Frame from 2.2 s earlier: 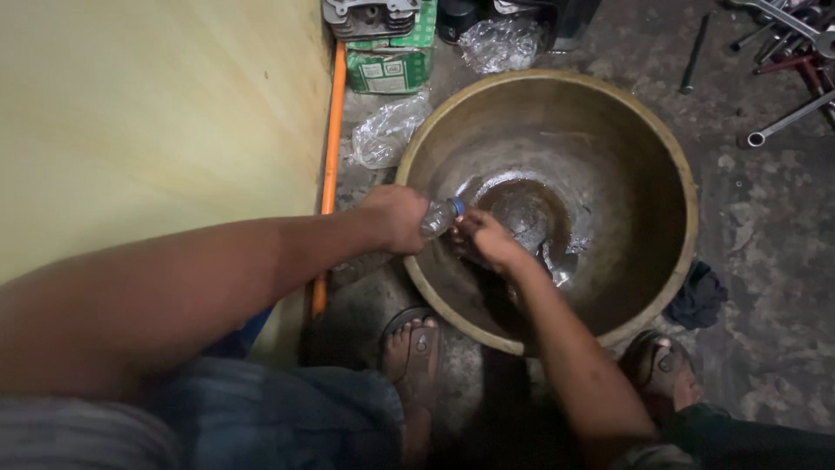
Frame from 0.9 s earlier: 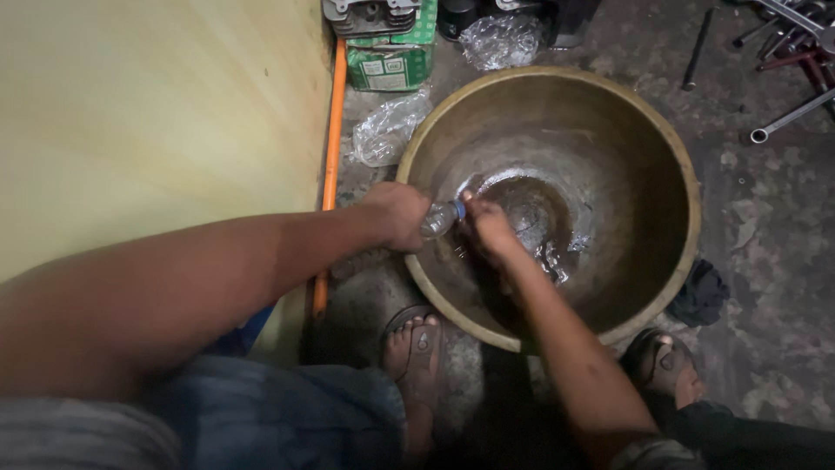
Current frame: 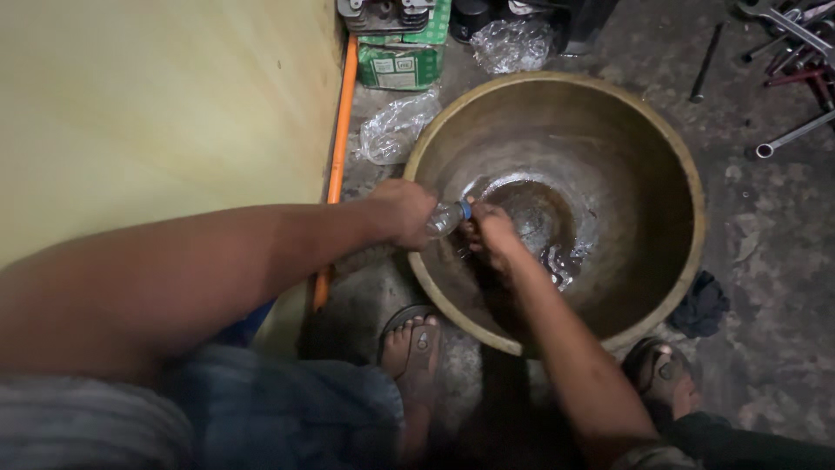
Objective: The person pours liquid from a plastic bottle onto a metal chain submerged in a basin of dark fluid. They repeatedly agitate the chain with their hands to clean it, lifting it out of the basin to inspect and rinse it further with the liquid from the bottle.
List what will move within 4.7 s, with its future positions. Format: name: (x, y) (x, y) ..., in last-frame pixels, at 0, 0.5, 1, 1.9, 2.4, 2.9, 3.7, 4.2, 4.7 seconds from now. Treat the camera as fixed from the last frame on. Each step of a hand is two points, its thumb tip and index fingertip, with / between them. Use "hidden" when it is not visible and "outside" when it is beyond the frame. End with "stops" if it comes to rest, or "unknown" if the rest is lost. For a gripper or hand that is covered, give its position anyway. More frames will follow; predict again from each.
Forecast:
clear plastic bottle with blue cap: (403, 236) (403, 237) (403, 238) (408, 229) (400, 206) (451, 142) (459, 164) (466, 167) (479, 114)
metal roller chain: (532, 264) (532, 265) (532, 266) (526, 254) (541, 258) (596, 228) (579, 214) (562, 221) (568, 224)
left hand: (419, 241)/(420, 212) (419, 240)/(422, 208) (420, 241)/(423, 208) (421, 245)/(416, 221) (419, 215)/(419, 187) (487, 156)/(505, 69) (481, 187)/(512, 110) (481, 176)/(523, 106) (476, 132)/(526, 94)
right hand: (467, 197)/(464, 215) (473, 210)/(459, 203) (479, 204)/(459, 198) (477, 212)/(463, 208) (483, 192)/(474, 186) (623, 84)/(617, 111) (591, 156)/(581, 149) (592, 160)/(576, 150) (574, 153)/(574, 149)

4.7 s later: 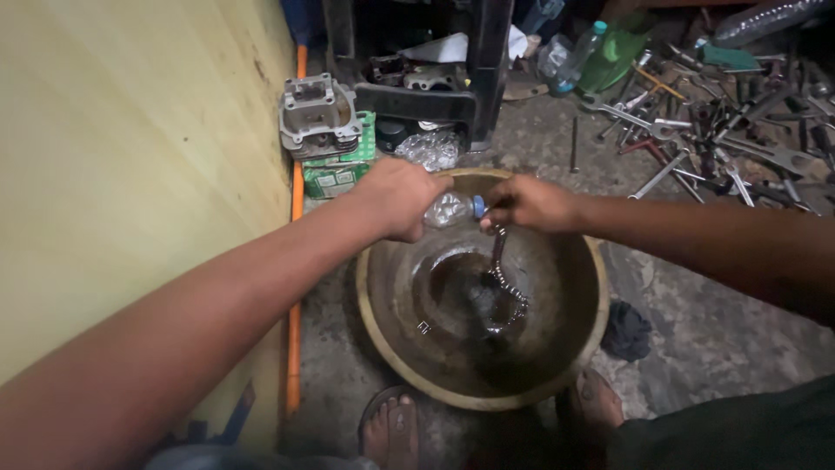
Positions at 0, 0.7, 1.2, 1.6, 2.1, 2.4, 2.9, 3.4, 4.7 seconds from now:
clear plastic bottle with blue cap: (411, 209) (424, 75) (429, 33) (429, 17) outside outside outside outside outside
metal roller chain: (500, 277) (496, 259) (482, 248) (482, 245) (480, 234) (480, 226) stops
left hand: (411, 222)/(441, 189) (460, 117)/(458, 110) (463, 76)/(460, 70) (466, 59)/(461, 51) (465, 38)/(459, 30) (456, 20)/(455, 14) (452, 20)/(450, 14) (454, 36)/(450, 26) (458, 44)/(452, 31)
right hand: (488, 224)/(488, 221) (489, 182)/(488, 172) (473, 170)/(469, 167) (470, 167)/(464, 165) (476, 136)/(471, 130) (478, 136)/(472, 133) (475, 137)/(470, 132) (475, 136)/(472, 133) (473, 128)/(484, 126)

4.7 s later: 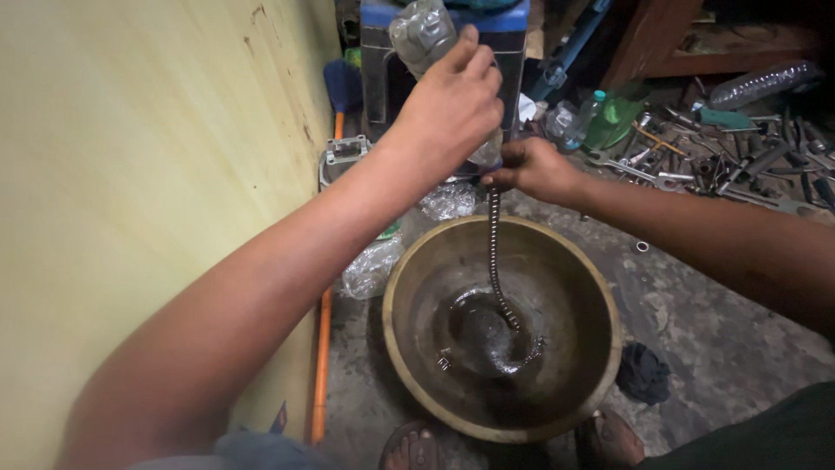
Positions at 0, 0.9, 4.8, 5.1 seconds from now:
clear plastic bottle with blue cap: (449, 81) (450, 83) hidden (432, 90)
metal roller chain: (493, 264) (494, 259) (487, 204) (492, 208)
right hand: (487, 182)/(497, 180) (500, 169)/(497, 166) (494, 103)/(490, 80) (497, 116)/(497, 102)

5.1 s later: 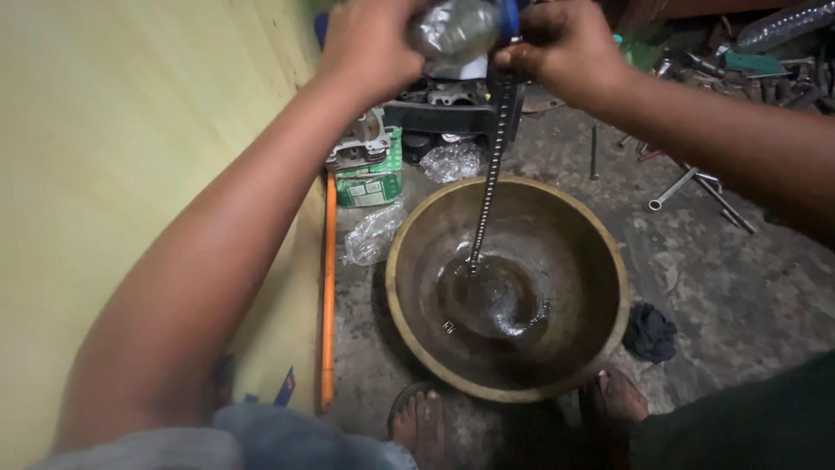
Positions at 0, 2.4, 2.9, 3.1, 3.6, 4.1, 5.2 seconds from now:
clear plastic bottle with blue cap: (431, 29) hidden hidden hidden (447, 105) (475, 134) (428, 223)
metal roller chain: (494, 162) hidden (513, 258) (521, 280) (538, 297) (517, 275) (537, 298)

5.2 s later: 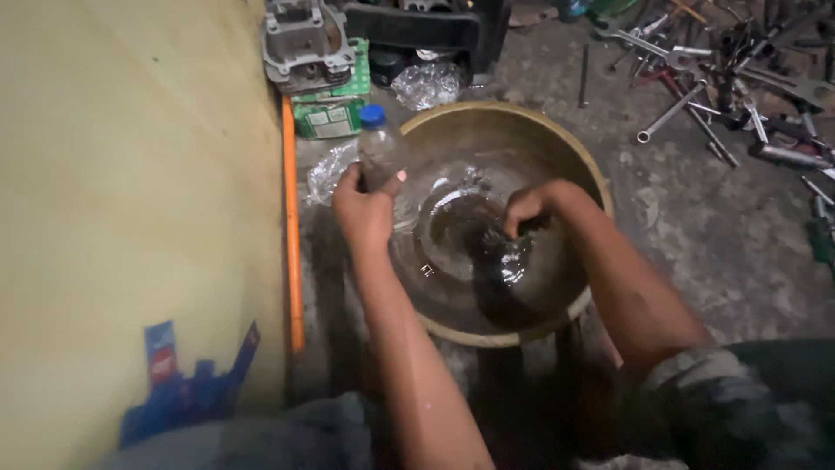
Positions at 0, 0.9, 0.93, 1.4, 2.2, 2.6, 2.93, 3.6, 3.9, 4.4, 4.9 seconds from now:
clear plastic bottle with blue cap: (386, 167) (380, 170) (380, 170) (381, 172) (465, 177) (392, 199) (387, 228) (380, 226) (398, 214) (389, 217) (390, 218)
metal roller chain: (509, 244) (477, 251) (477, 250) (472, 251) (506, 194) (500, 203) (465, 217) (456, 226) (465, 218) (460, 218) (460, 226)
left hand: (403, 175)/(373, 162) (396, 178)/(376, 163) (396, 177)/(377, 163) (397, 178)/(380, 167) (480, 181)/(477, 143) (409, 216)/(397, 191) (407, 242)/(390, 219) (403, 234)/(398, 216) (394, 229)/(397, 209) (382, 230)/(386, 214) (391, 219)/(390, 202)
right hand: (512, 235)/(519, 235) (487, 273)/(490, 226) (487, 272)/(488, 224) (483, 266)/(475, 227) (536, 170)/(511, 166) (549, 172)/(503, 173) (484, 183)/(459, 190) (469, 192)/(443, 201) (491, 181)/(456, 190) (492, 183)/(458, 190) (483, 191)/(452, 201)

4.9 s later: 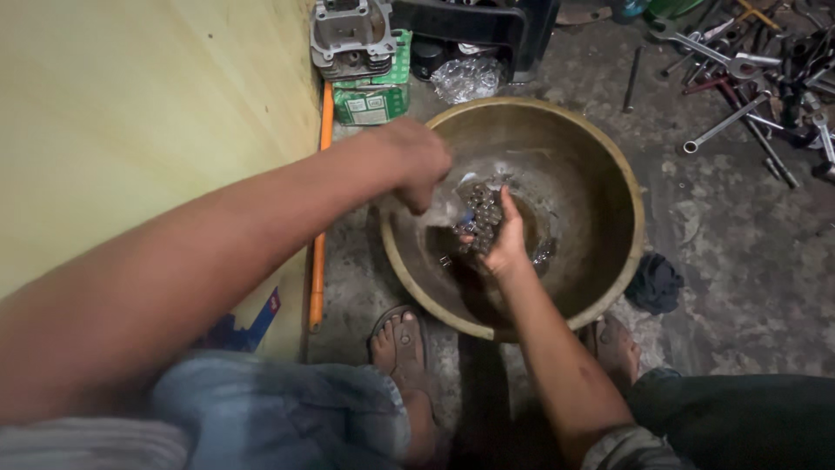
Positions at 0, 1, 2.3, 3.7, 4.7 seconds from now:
clear plastic bottle with blue cap: (411, 201) (427, 191) (408, 214) (409, 224) (417, 228)
left hand: (411, 202)/(412, 186) (422, 205)/(423, 184) (433, 221)/(425, 201) (441, 228)/(454, 212) (456, 224)/(451, 207)

